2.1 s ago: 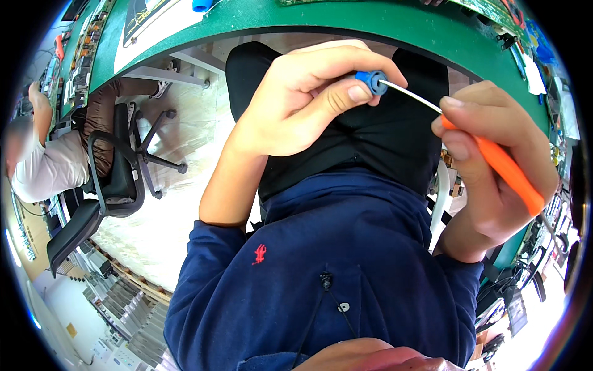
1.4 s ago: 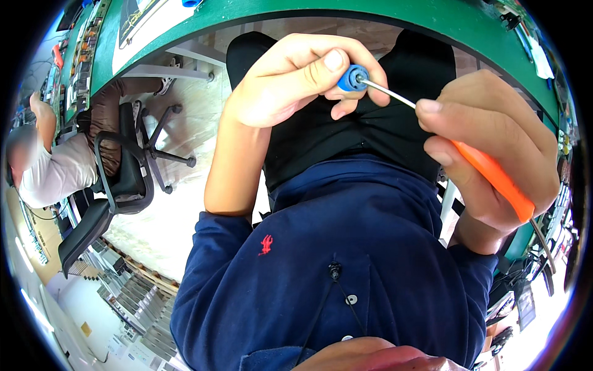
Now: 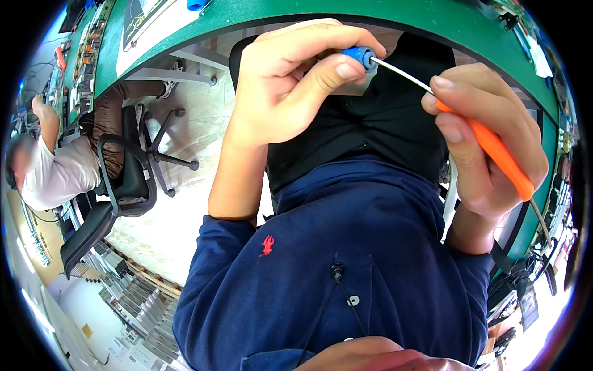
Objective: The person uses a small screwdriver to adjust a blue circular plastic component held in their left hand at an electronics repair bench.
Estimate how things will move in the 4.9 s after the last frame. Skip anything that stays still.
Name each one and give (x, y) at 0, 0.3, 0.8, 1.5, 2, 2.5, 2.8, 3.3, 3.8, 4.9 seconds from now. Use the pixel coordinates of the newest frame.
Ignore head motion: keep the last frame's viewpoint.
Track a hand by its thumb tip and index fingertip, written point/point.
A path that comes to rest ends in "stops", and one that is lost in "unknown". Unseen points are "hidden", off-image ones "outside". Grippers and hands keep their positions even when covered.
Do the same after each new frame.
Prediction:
blue round plastic cap with white nozzle: (362, 58) (355, 73) (352, 39) (361, 54) (361, 97) (345, 70) (350, 61) (364, 59) (366, 58) (368, 52)
orange-handled double-ended screwdriver tool: (488, 143) (479, 156) (486, 134) (501, 120) (491, 145) (527, 102) (514, 149) (504, 166) (509, 160) (458, 165)
left hand: (364, 65)/(368, 42) (342, 53)/(377, 65) (354, 55)/(353, 15) (367, 64)/(376, 50) (355, 68)/(377, 109) (342, 43)/(349, 82) (331, 45)/(368, 66) (347, 56)/(384, 51) (351, 66)/(379, 45) (365, 66)/(380, 38)
right hand: (447, 113)/(443, 82) (439, 128)/(434, 99) (443, 88)/(444, 57) (449, 103)/(433, 66) (443, 140)/(422, 103) (502, 88)/(468, 52) (480, 131)/(487, 88) (475, 136)/(481, 102) (484, 129)/(485, 96) (421, 111)/(435, 96)

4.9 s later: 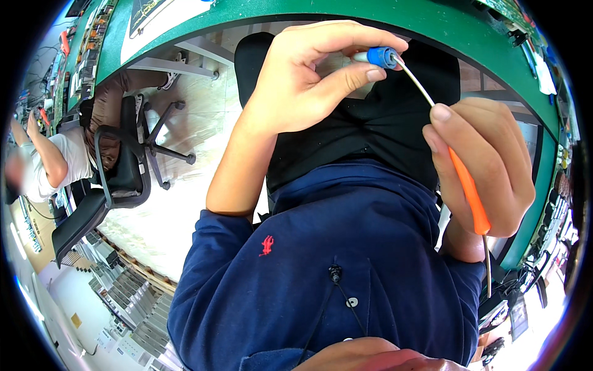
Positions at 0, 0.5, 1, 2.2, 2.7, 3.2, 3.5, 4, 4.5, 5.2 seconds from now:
blue round plastic cap with white nozzle: (381, 58) (386, 65) (379, 56) (386, 58) (378, 50) (384, 55) (381, 54) (401, 76) (397, 96) (378, 61)
orange-handled double-ended screwdriver tool: (463, 176) (491, 155) (487, 165) (516, 131) (492, 155) (472, 162) (448, 169) (492, 162) (500, 137) (492, 152)
left hand: (376, 71)/(394, 45) (376, 69)/(400, 53) (373, 70)/(392, 40) (373, 56)/(394, 45) (379, 61)/(382, 31) (384, 68)/(390, 36) (382, 66)/(388, 37) (395, 82)/(410, 62) (391, 92)/(403, 80) (376, 72)/(385, 49)
right hand: (431, 120)/(448, 108) (458, 106)/(461, 94) (452, 113)/(461, 95) (488, 95)/(471, 83) (461, 113)/(465, 92) (440, 111)/(453, 103) (424, 115)/(437, 102) (459, 122)/(466, 106) (463, 117)/(457, 99) (459, 121)/(461, 98)

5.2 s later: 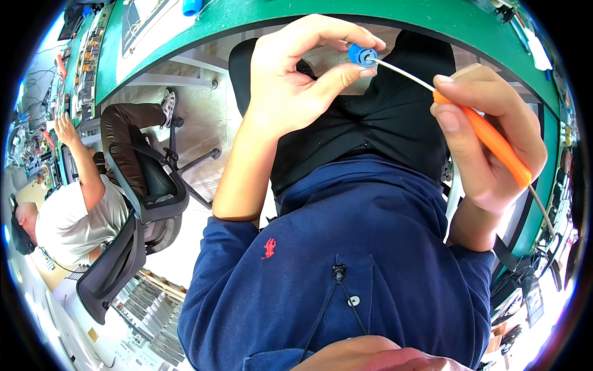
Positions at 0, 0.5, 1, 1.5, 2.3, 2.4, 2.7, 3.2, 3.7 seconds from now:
blue round plastic cap with white nozzle: (362, 56) (368, 62) (376, 71) (337, 44) (343, 37) (335, 36) (364, 39) (385, 51) (402, 16)
orange-handled double-ended screwdriver tool: (487, 135) (464, 153) (488, 122) (484, 101) (507, 110) (503, 106) (512, 111) (521, 115) hidden
left hand: (362, 67)/(367, 42) (371, 74)/(371, 52) (371, 73)/(372, 62) (339, 57)/(335, 33) (348, 49)/(347, 19) (344, 50)/(337, 7) (361, 52)/(367, 26) (382, 63)/(388, 42) (402, 27)/(401, 8)
right hand: (449, 106)/(448, 83) (430, 101)/(434, 89) (442, 93)/(439, 81) (439, 69)/(431, 48) (472, 73)/(464, 52) (470, 71)/(462, 50) (481, 75)/(474, 53) (490, 84)/(488, 60) unknown

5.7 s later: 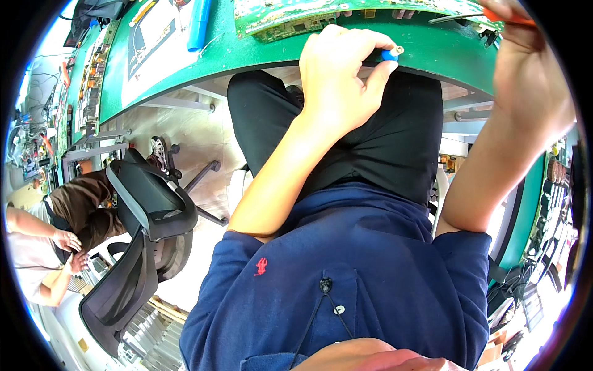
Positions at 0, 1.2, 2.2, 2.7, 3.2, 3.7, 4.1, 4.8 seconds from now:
blue round plastic cap with white nozzle: (390, 55) (289, 61) (310, 79) (307, 83) (309, 83) (305, 85) (324, 98) (308, 72)
orange-handled double-ended screwdriver tool: hidden (420, 99) (518, 111) (463, 211) (421, 226) (437, 206) (462, 166) (468, 144)
left hand: (387, 61)/(388, 49) (261, 96)/(280, 25) (291, 96)/(310, 48) (305, 103)/(295, 51) (308, 105)/(297, 55) (307, 106)/(300, 66) (322, 109)/(323, 84) (302, 89)/(306, 51)

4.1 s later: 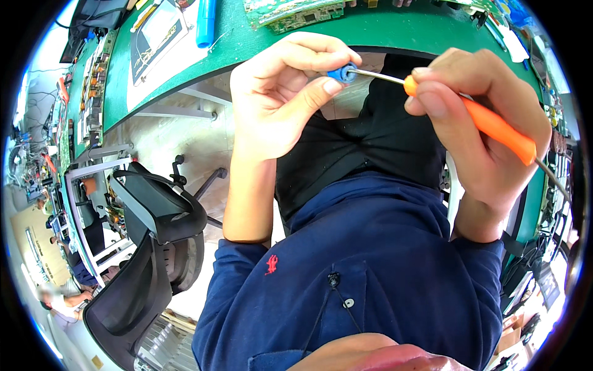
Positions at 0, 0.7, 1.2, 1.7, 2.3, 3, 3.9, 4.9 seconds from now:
blue round plastic cap with white nozzle: (342, 73) (323, 52) (329, 59) (331, 63) (332, 64) (330, 65) (342, 52) (345, 59)
orange-handled double-ended screwdriver tool: (478, 115) (478, 102) (494, 124) (475, 133) (451, 152) (449, 122) (455, 125) (474, 140)
left hand: (340, 86)/(341, 59) (319, 68)/(320, 33) (331, 81)/(326, 33) (344, 85)/(323, 46) (346, 85)/(326, 52) (338, 79)/(326, 60) (344, 66)/(341, 27) (343, 70)/(350, 37)
right hand: (425, 82)/(424, 78) (449, 93)/(443, 66) (478, 104)/(455, 69) (443, 102)/(441, 86) (412, 107)/(423, 96) (396, 94)/(413, 96) (407, 105)/(422, 89) (429, 106)/(433, 93)

